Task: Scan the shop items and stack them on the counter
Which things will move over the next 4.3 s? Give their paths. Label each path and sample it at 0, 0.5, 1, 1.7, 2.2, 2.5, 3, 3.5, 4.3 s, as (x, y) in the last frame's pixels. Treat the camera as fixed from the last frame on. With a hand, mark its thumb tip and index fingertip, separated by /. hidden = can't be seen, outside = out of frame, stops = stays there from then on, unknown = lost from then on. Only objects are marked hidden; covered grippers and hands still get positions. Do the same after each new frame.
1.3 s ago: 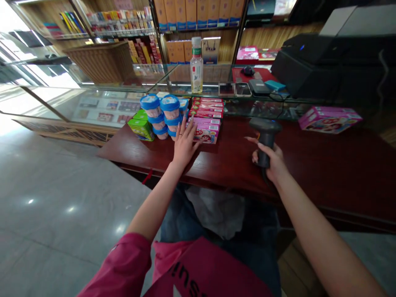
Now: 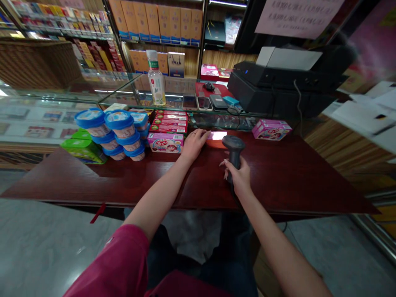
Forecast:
black barcode scanner: (235, 153) (290, 157) (309, 157) (302, 155) (221, 149) (209, 154) (245, 158) (243, 160) (320, 168)
pink snack box: (213, 136) (229, 148) (277, 141) (278, 134) stops
pink snack box: (166, 144) (166, 144) (166, 144) (166, 144) (166, 144) (172, 147) (208, 145) (218, 141) (269, 166)
left hand: (203, 139)/(211, 132) (219, 148)/(225, 139) (263, 142)/(273, 136) (255, 144)/(268, 128) (168, 148)/(166, 126) (158, 155)/(167, 145) (196, 149)/(205, 139) (207, 145)/(217, 138) (251, 164)/(264, 155)
right hand: (223, 159)/(227, 154) (274, 157)/(281, 156) (294, 158)/(299, 159) (290, 159)/(293, 155) (212, 158)/(214, 150) (200, 165)/(203, 154) (234, 168)/(238, 158) (234, 168)/(238, 164) (301, 168)/(316, 169)

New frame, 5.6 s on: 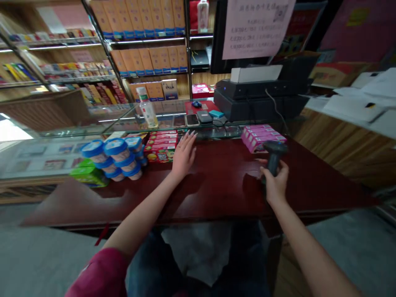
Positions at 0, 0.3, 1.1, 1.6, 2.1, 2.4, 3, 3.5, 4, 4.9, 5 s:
black barcode scanner: (273, 158) (201, 163) (202, 172) (231, 163) (321, 176) (316, 173) (281, 161) (189, 159) (195, 159) (202, 164) (222, 163)
red snack box: (160, 154) (164, 155) (180, 156) (186, 158) (272, 161) (279, 150) (275, 147) stops
red snack box: (161, 144) (161, 144) (161, 144) (161, 144) (161, 144) (161, 144) (161, 144) (167, 150) (169, 148) (176, 152) (182, 156)
left hand: (194, 149)/(197, 134) (159, 158)/(159, 143) (169, 162)/(175, 154) (176, 164)/(177, 155) (254, 162)/(264, 154) (264, 152)/(273, 144) (211, 140)/(211, 128) (160, 157)/(158, 141) (158, 157)/(165, 145) (167, 160)/(171, 150) (171, 162)/(176, 153)
right hand: (252, 167)/(265, 159) (198, 173)/(203, 164) (199, 186)/(203, 175) (223, 174)/(231, 167) (302, 174)/(315, 178) (296, 173)/(311, 175) (264, 169)/(278, 164) (184, 167)/(190, 160) (189, 169)/(195, 163) (197, 175)/(203, 169) (214, 171)/(220, 167)

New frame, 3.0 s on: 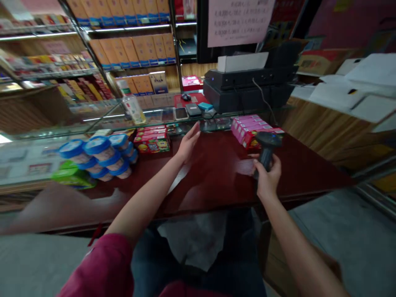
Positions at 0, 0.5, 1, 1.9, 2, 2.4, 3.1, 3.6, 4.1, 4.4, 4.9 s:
black barcode scanner: (267, 150) (177, 154) (183, 153) (190, 158) (210, 155) (307, 160) (305, 160) (203, 154) (186, 159) (184, 161) (183, 161)
red snack box: (153, 144) (155, 146) (157, 144) (165, 148) (171, 151) (242, 160) (272, 142) stops
red snack box: (152, 134) (152, 134) (152, 134) (152, 134) (152, 134) (152, 134) (152, 134) (157, 138) (160, 138) (162, 139) (164, 143)
left hand: (200, 133)/(199, 121) (149, 154)/(145, 137) (147, 154)/(153, 141) (155, 156)/(159, 145) (160, 158)/(165, 149) (226, 164)/(237, 152) (257, 147)/(267, 135) (154, 143)/(151, 125) (149, 149)/(152, 135) (149, 147)/(152, 138) (151, 147)/(157, 139)
right hand: (251, 159)/(265, 153) (173, 162)/(179, 155) (178, 164)/(184, 157) (185, 169)/(191, 162) (202, 164)/(209, 160) (280, 160)/(298, 158) (282, 164)/(298, 161) (201, 165)/(204, 163) (183, 172)/(189, 166) (181, 175)/(186, 166) (180, 174)/(186, 166)

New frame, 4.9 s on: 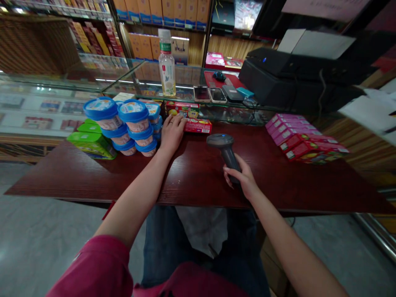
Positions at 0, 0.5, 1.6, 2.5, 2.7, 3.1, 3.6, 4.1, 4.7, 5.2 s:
black barcode scanner: (226, 153) (231, 150) (393, 202) (311, 150) (254, 134) (222, 126) (223, 129) (227, 130) (229, 128) (279, 146)
red snack box: (196, 126) (203, 129) (307, 170) (329, 160) stops
red snack box: (182, 110) (182, 110) (182, 110) (182, 110) (182, 110) (186, 113) (193, 116) (199, 117) (202, 117) (265, 155)
left hand: (182, 127)/(190, 119) (188, 135)/(196, 125) (284, 172)/(303, 162) (240, 140)/(251, 122) (197, 129)/(200, 109) (178, 121)/(179, 103) (189, 126)/(191, 105) (189, 126)/(198, 117) (192, 125)/(198, 115) (242, 156)/(253, 147)
right hand: (224, 167)/(226, 158) (226, 165)/(229, 157) (363, 188)/(379, 196) (288, 160)/(298, 156) (244, 147)/(249, 142) (213, 138)/(220, 130) (216, 141)/(221, 136) (220, 140)/(224, 135) (222, 139)/(227, 133) unknown

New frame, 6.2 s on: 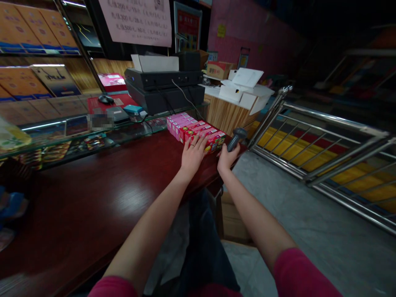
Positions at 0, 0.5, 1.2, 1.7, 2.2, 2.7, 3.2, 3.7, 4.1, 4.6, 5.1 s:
black barcode scanner: (236, 140) (159, 146) (81, 193) (117, 188) (120, 186) (173, 153) (178, 151) (178, 151) (152, 164) (79, 210) (91, 207)
blue-lidded snack cup: outside outside outside (79, 186) (83, 184) (129, 167) (164, 131) stops
blue-lidded snack cup: outside outside outside outside outside outside outside outside outside outside (39, 209)
left hand: (205, 152)/(210, 139) (103, 177)/(93, 153) outside (68, 192)/(67, 181) (72, 193)/(70, 181) (120, 177)/(129, 163) (160, 136)/(166, 130) (156, 140)/(163, 125) (81, 180)/(77, 153) outside (46, 213)/(41, 198)
right hand: (224, 143)/(236, 139) (151, 158)/(158, 153) (81, 211)/(83, 199) (114, 207)/(116, 194) (114, 202)/(118, 190) (164, 168)/(171, 160) (171, 163)/(176, 158) (172, 163)/(176, 158) (145, 175)/(153, 170) (79, 227)/(83, 213) (90, 229)/(96, 214)

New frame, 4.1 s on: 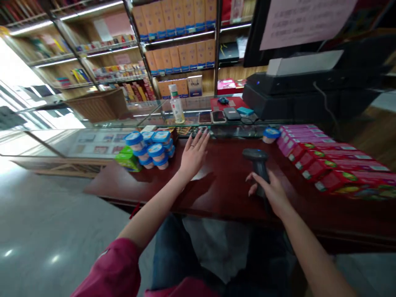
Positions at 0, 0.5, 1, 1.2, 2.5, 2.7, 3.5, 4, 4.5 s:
black barcode scanner: (259, 166) (203, 171) (208, 173) (208, 175) (297, 169) (298, 169) (209, 172) (205, 175) (205, 176)
blue-lidded snack cup: (157, 153) (156, 152) (185, 158) (185, 159) (281, 141) (284, 141) (268, 149) stops
blue-lidded snack cup: (161, 163) (161, 163) (161, 163) (161, 163) (161, 163) (161, 163) (160, 163) (182, 166) (182, 165)
left hand: (204, 152)/(211, 135) (157, 156)/(160, 147) (184, 162)/(185, 152) (181, 162)/(183, 153) (275, 148)/(283, 142) (276, 149)/(285, 141) (167, 169)/(165, 152) (174, 169)/(175, 162) (173, 170)/(174, 164)
right hand: (250, 172)/(253, 171) (202, 181)/(202, 174) (206, 186)/(207, 179) (206, 186)/(208, 179) (288, 181)/(294, 170) (289, 182)/(293, 170) (212, 183)/(208, 181) (210, 188)/(205, 186) (208, 189)/(207, 189)

